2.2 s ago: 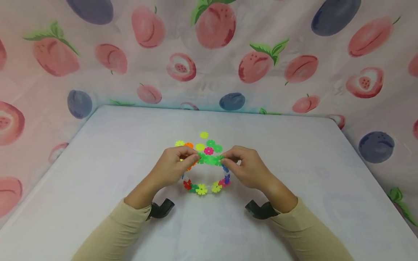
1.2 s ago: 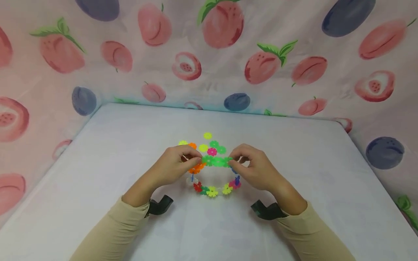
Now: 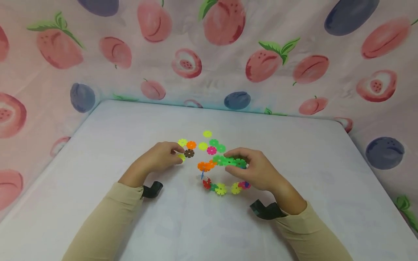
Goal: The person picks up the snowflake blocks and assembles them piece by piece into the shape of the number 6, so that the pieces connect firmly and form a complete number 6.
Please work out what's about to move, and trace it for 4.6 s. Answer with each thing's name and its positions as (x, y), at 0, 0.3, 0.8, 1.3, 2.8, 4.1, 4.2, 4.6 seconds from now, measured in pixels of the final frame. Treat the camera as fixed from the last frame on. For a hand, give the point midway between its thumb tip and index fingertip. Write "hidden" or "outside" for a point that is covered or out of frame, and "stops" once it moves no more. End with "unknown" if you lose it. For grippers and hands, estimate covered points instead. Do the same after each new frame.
yellow snowflake block: (182, 157) (181, 157) (181, 161) (181, 162) (211, 157) (224, 156) (225, 157) (229, 155)
left hand: (184, 156) (184, 157) (181, 161) (181, 161) (210, 155) (224, 153) (225, 154) (219, 156)
right hand: (226, 164) (227, 163) (227, 163) (227, 163) (228, 161) (230, 157) (231, 157) (235, 155)

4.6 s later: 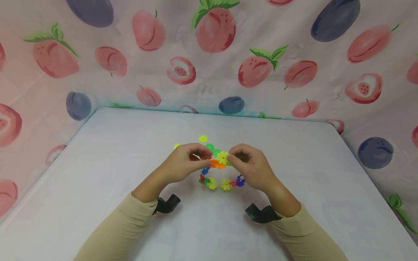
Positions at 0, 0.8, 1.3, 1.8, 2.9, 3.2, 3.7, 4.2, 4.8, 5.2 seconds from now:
multicolored snowflake block ring assembly: (222, 174) (215, 175) (213, 174) (213, 174) (213, 174) (213, 174) (213, 174) (204, 174) stops
yellow snowflake block: (223, 158) (225, 153) (223, 159) (222, 160) (218, 161) (218, 162) (218, 161) (204, 159) stops
left hand: (214, 160) (211, 159) (211, 158) (212, 160) (211, 161) (212, 163) (213, 161) (199, 160) stops
right hand: (229, 158) (231, 157) (230, 163) (228, 163) (223, 163) (222, 164) (221, 163) (228, 147) (219, 153) (222, 154)

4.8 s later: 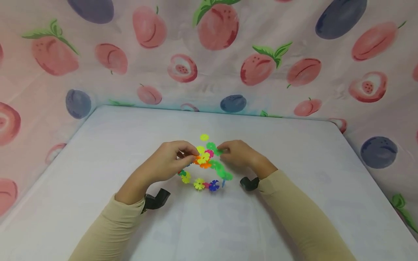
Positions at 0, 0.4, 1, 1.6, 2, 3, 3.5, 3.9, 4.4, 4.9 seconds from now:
yellow snowflake block: (204, 157) (205, 157) (207, 157) (207, 160) (211, 163) (214, 163) (213, 164) (208, 161) (198, 159) (196, 160)
green snowflake block: (218, 152) (222, 154) (224, 159) (229, 150) (227, 160) (222, 159) (219, 160) (216, 158) (205, 156) (204, 157)
left hand: (199, 159) (201, 157) (206, 159) (207, 162) (212, 165) (214, 165) (214, 166) (212, 163) (202, 159) (200, 160)
right hand: (221, 152) (223, 153) (227, 157) (231, 151) (229, 161) (226, 161) (223, 162) (220, 159) (221, 146) (212, 156)

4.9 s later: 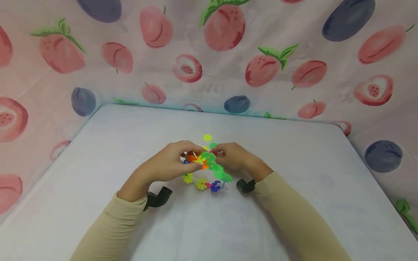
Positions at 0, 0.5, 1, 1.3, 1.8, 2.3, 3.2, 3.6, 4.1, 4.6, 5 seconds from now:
yellow snowflake block: (201, 160) (201, 160) (202, 160) (202, 160) (203, 160) (203, 160) (208, 161) (209, 159) (209, 160) (209, 159) (205, 158)
green snowflake block: (208, 157) (209, 157) (210, 158) (211, 157) (212, 157) (212, 158) (216, 159) (217, 156) (218, 157) (217, 158) (214, 155)
pink snowflake block: hidden (218, 158) (227, 153) (230, 147) (229, 153) (227, 156) (230, 156) (232, 155) (230, 155) (228, 156) (225, 155)
left hand: (204, 160) (204, 161) (206, 161) (206, 161) (207, 161) (208, 162) (213, 162) stops
right hand: (215, 157) (216, 160) (224, 157) (229, 148) (230, 150) (229, 158) (232, 158) (234, 156) (232, 156) (229, 157) (227, 156)

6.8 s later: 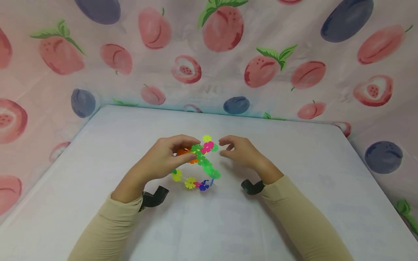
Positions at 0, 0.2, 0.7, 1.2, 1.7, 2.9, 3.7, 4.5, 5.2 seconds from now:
green snowflake block: (197, 150) (198, 151) (198, 152) (199, 153) (199, 153) (198, 155) (200, 159) stops
pink snowflake block: (208, 147) (208, 148) (208, 150) (210, 151) (210, 152) (209, 156) (211, 159) stops
green snowflake block: (215, 148) (215, 148) (218, 155) (218, 156) (220, 159) (229, 150) (224, 157) (222, 160) (220, 158)
left hand: (199, 151) (200, 152) (201, 153) (201, 154) (202, 155) (204, 158) (207, 162) (211, 164) (212, 163)
right hand: (220, 147) (215, 148) (218, 154) (220, 154) (221, 158) (229, 153) (224, 159) (225, 161) (222, 159)

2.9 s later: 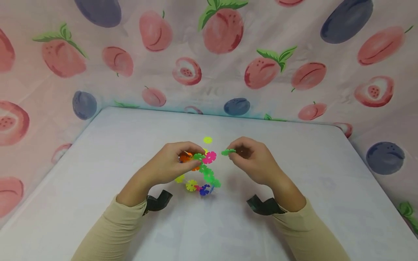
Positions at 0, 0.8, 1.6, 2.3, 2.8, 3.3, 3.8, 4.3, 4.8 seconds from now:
multicolored snowflake block ring assembly: (197, 173) (197, 174) (197, 176) (196, 175) (194, 173) (190, 172) (188, 176) stops
green snowflake block: (199, 157) (200, 160) (200, 162) (199, 161) (192, 157) (187, 153) (182, 154) (178, 154) (177, 154)
pink snowflake block: (210, 157) (212, 161) (211, 163) (210, 162) (202, 156) (195, 150) (191, 152) (188, 152) (186, 152)
green snowflake block: (229, 152) (224, 159) (222, 161) (220, 159) (212, 153) (204, 143) (196, 144) (193, 145) (192, 145)
left hand: (204, 159) (208, 164) (212, 166) (213, 164) (206, 158) (199, 150) (194, 152) (192, 152) (190, 152)
right hand: (229, 154) (224, 160) (225, 163) (222, 161) (219, 159) (211, 173) (211, 174) (214, 162) (204, 155)

